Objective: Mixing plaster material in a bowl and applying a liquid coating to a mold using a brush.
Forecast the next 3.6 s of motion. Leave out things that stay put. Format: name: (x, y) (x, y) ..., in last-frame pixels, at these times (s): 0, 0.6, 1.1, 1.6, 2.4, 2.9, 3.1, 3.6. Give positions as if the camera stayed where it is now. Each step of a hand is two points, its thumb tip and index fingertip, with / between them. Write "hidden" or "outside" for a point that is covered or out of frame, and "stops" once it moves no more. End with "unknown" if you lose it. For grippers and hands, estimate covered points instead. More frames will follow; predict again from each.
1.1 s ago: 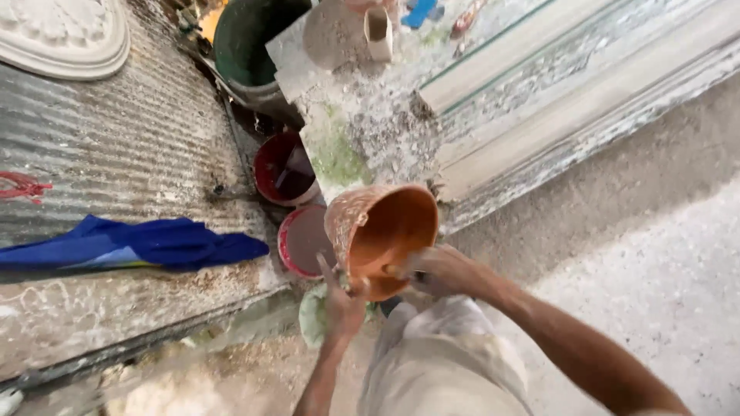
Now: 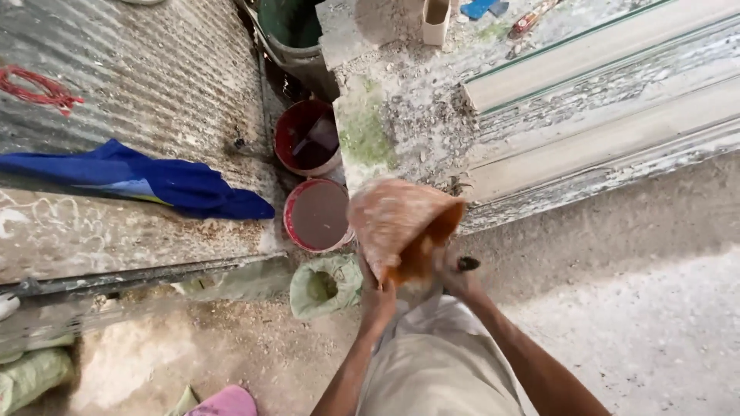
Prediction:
orange plastic bucket: (401, 229) (396, 232) (398, 239) (414, 231) (396, 243) (400, 242) (399, 238) (403, 214)
paintbrush with yellow bristles: (445, 261) (414, 245) (435, 239) (433, 279) (416, 252) (419, 269) (461, 229) (488, 242)
left hand: (390, 279)/(355, 247) (376, 265)/(349, 240) (375, 285)/(349, 260) (385, 276)/(358, 247) (381, 288)/(351, 255) (384, 286)/(356, 264) (383, 287)/(353, 258) (375, 247)/(345, 224)
right hand: (431, 256)/(429, 253) (420, 247)/(423, 248) (418, 237)/(423, 242) (444, 274)/(442, 264) (401, 266)/(398, 252) (418, 262)/(414, 261) (446, 247)/(447, 242) (470, 249)/(475, 244)

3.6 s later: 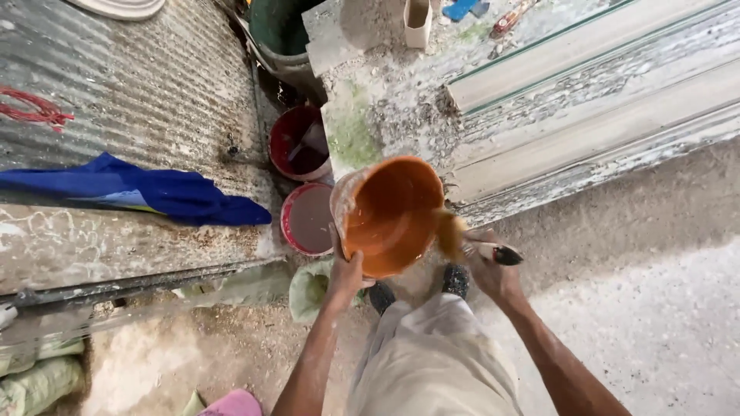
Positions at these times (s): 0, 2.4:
orange plastic bucket: (387, 217) (353, 134)
paintbrush with yellow bristles: (472, 243) outside
left hand: (357, 250)/(330, 229) (520, 183)/(484, 171)
right hand: (455, 250)/(460, 245) outside

